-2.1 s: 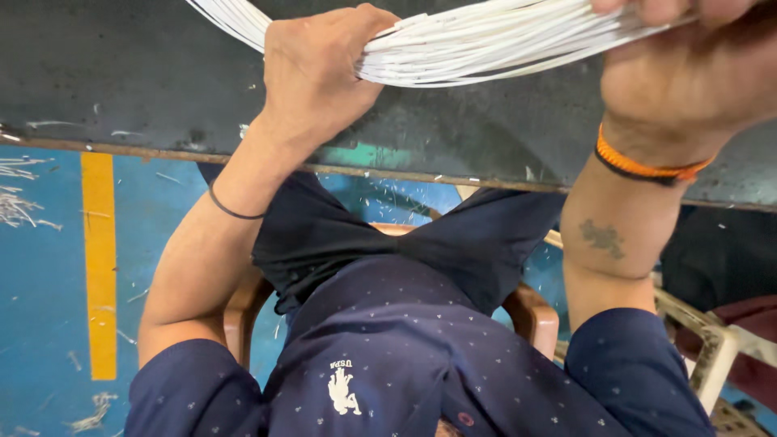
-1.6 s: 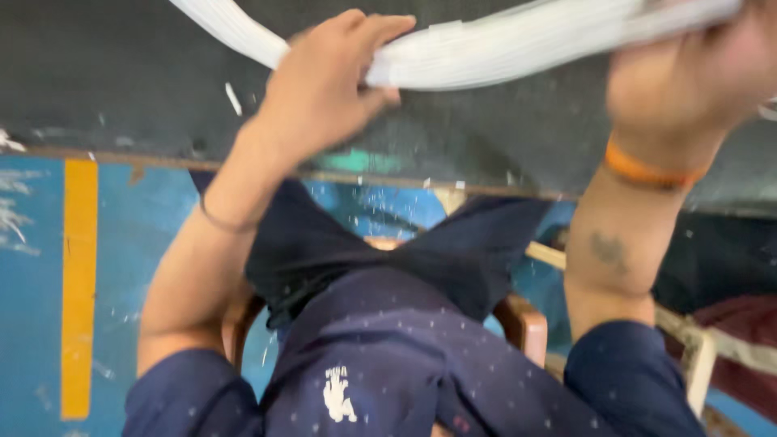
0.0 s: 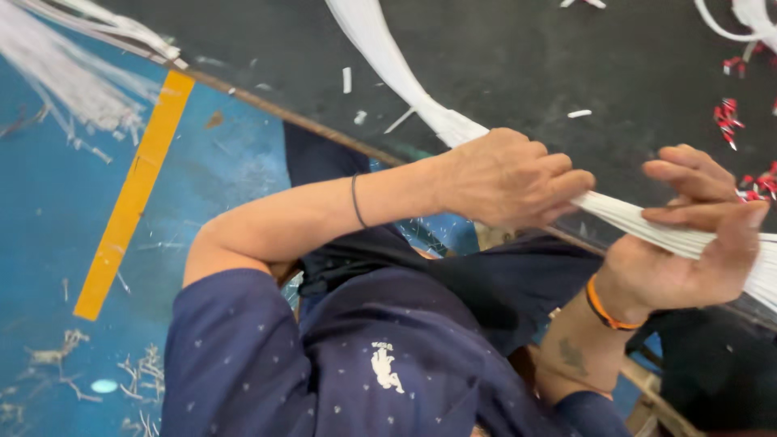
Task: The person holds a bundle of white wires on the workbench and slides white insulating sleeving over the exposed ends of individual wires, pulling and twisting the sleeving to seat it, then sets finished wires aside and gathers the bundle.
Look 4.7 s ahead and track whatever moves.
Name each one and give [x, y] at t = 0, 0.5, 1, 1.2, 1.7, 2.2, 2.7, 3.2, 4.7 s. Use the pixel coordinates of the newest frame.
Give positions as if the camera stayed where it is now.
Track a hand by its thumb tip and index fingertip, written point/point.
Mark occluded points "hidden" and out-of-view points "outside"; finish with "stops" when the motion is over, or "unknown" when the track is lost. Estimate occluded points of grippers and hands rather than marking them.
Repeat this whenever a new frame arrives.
tied bundle of white wires: [452, 126] [437, 112] [429, 121] [442, 113] [459, 137] [466, 139] [426, 120] [449, 139] hidden
left hand: [564, 216]/[569, 189] [511, 171]/[532, 155] [499, 173]/[500, 159] [509, 174]/[537, 155] [556, 214]/[523, 192] [578, 220]/[557, 200] [498, 203]/[490, 179] [493, 223]/[520, 203] unknown
right hand: [746, 225]/[664, 217] [746, 230]/[666, 220] [728, 219]/[658, 220] [740, 208]/[655, 223] [755, 232]/[689, 184] [722, 187]/[656, 223] [733, 204]/[671, 251] [692, 243]/[620, 284] [636, 169]/[630, 153]

